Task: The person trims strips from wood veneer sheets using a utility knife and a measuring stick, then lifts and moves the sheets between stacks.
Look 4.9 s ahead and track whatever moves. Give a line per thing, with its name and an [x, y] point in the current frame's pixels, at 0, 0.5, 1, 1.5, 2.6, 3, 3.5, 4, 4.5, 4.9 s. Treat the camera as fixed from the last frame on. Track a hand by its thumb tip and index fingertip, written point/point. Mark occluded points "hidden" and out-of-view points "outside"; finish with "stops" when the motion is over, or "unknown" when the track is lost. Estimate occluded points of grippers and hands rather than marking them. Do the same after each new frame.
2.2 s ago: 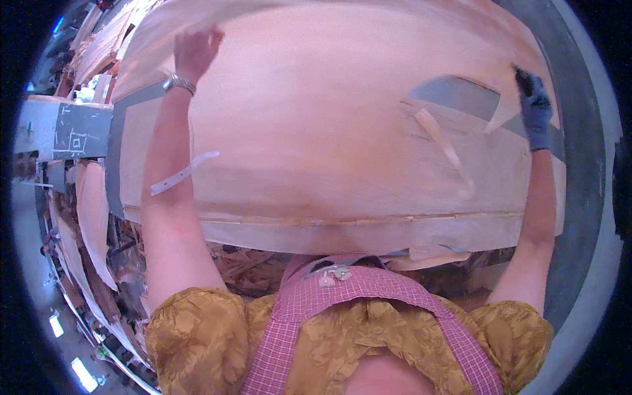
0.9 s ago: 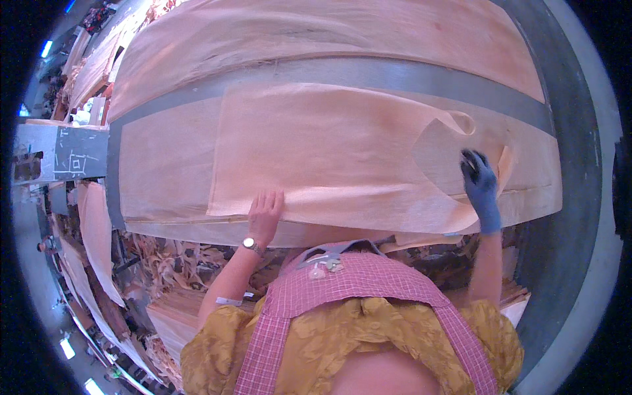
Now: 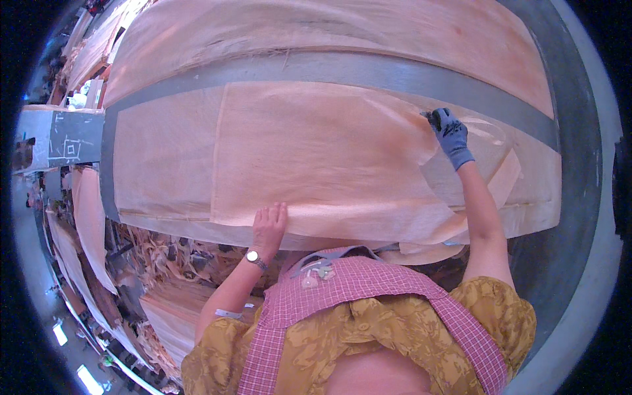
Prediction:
utility knife: [432, 118] [415, 91] [396, 109] [399, 107] [277, 126] [313, 144] [428, 111] [374, 187] [385, 229] [306, 88]
notched wood veneer sheet: [331, 163] [325, 160] [322, 161] [319, 163] [319, 175] [319, 175] [319, 175] [319, 175] [325, 216] [302, 210]
left hand: [278, 219]/[281, 203] [270, 218]/[272, 201] [274, 218]/[275, 202] [270, 137]/[254, 119] [229, 98]/[224, 83] [269, 116]/[255, 96] [301, 130]/[288, 99] [306, 126]/[292, 98] [309, 119]/[294, 98] [296, 114]/[290, 100]
right hand: [432, 118]/[436, 115] [418, 100]/[425, 86] [393, 119]/[406, 97] [394, 118]/[406, 95] [288, 140]/[289, 127] [321, 148]/[318, 139] [434, 114]/[432, 113] [381, 203]/[378, 169] [381, 233]/[380, 227] [307, 94]/[313, 93]

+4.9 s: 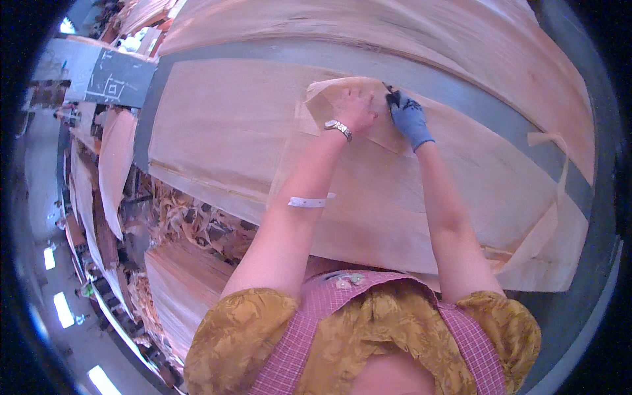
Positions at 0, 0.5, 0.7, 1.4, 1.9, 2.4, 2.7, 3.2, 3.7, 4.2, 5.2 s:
utility knife: [390, 91] [382, 95] [381, 93] [318, 67] [384, 75] [323, 144] [329, 157] [499, 153] [509, 177] [513, 168] [444, 142]
curved wood veneer piece: [420, 133] [414, 132] [415, 129] [403, 123] stops
white tape strip: hidden hidden hidden hidden hidden [293, 166] [291, 172] [475, 154] [497, 162] [500, 158] [423, 149]
left hand: [373, 114]/[369, 99] [312, 109]/[298, 91] [341, 97]/[328, 77] [342, 94]/[325, 74] [344, 94]/[327, 73] [344, 89]/[326, 70] [343, 92]/[328, 73] [425, 133]/[432, 116] [485, 162]/[495, 150] [470, 145]/[480, 135] [406, 169]/[416, 149]
right hand: [389, 97]/[395, 98] [384, 99]/[394, 99] [384, 99]/[394, 99] [327, 65]/[323, 62] [364, 78]/[363, 81] [313, 162]/[309, 150] [327, 182]/[327, 182] [485, 158]/[481, 158] [500, 174]/[496, 173] [501, 168]/[499, 170] [431, 148]/[432, 149]

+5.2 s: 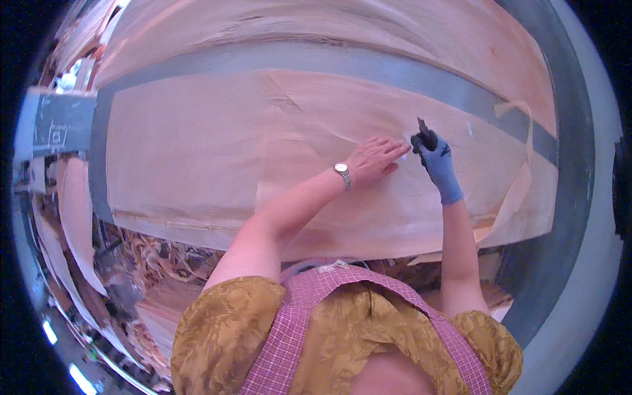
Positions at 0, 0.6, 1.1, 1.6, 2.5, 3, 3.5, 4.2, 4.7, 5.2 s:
utility knife: [425, 132] [289, 64] [316, 72] [374, 127] [437, 88] [453, 45] [444, 43] [462, 26] [467, 30] [474, 71]
white tape strip: [408, 143] [274, 81] [289, 83] [352, 132] [354, 139] stops
large wood veneer sheet: [346, 18] [346, 18] [346, 18] [346, 18] [346, 18] [346, 18] [346, 18] [320, 3] outside [368, 4]
left hand: [391, 164]/[398, 143] [306, 103]/[291, 84] [297, 95]/[289, 77] [328, 127]/[336, 108] [286, 83]/[284, 63] [218, 46]/[205, 25] [218, 51]/[208, 25] [220, 36]/[210, 15] outside/[291, 8] outside
right hand: [413, 140]/[413, 140] [284, 80]/[300, 69] [306, 84]/[311, 88] [361, 133]/[363, 135] [430, 90]/[437, 82] [445, 59]/[447, 48] [443, 58]/[444, 42] [458, 29]/[461, 28] [466, 32]/[468, 27] [484, 55]/[476, 59]

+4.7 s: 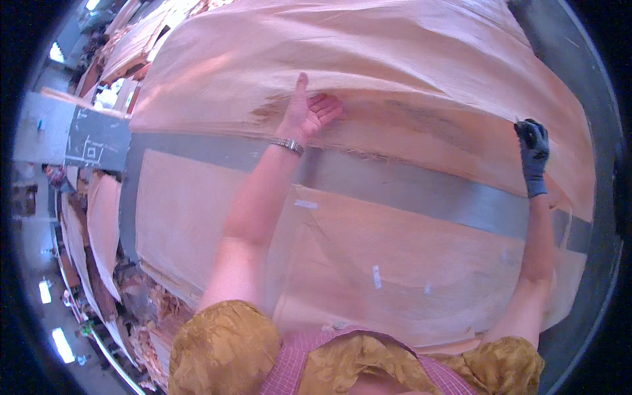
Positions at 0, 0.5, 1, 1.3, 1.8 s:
utility knife: [521, 128] [521, 174] [535, 169] [535, 175] [537, 188]
large wood veneer sheet: [370, 59] [426, 69] [430, 64] [425, 62] [422, 70]
left hand: [304, 76]/[324, 95] [304, 70]/[307, 74] [292, 67]/[296, 72] [289, 72]/[292, 76] [279, 78]/[283, 82]
right hand: [520, 131]/[524, 124] [534, 155]/[524, 158] [540, 150]/[536, 156] [540, 153]/[538, 163] [544, 167]/[542, 169]

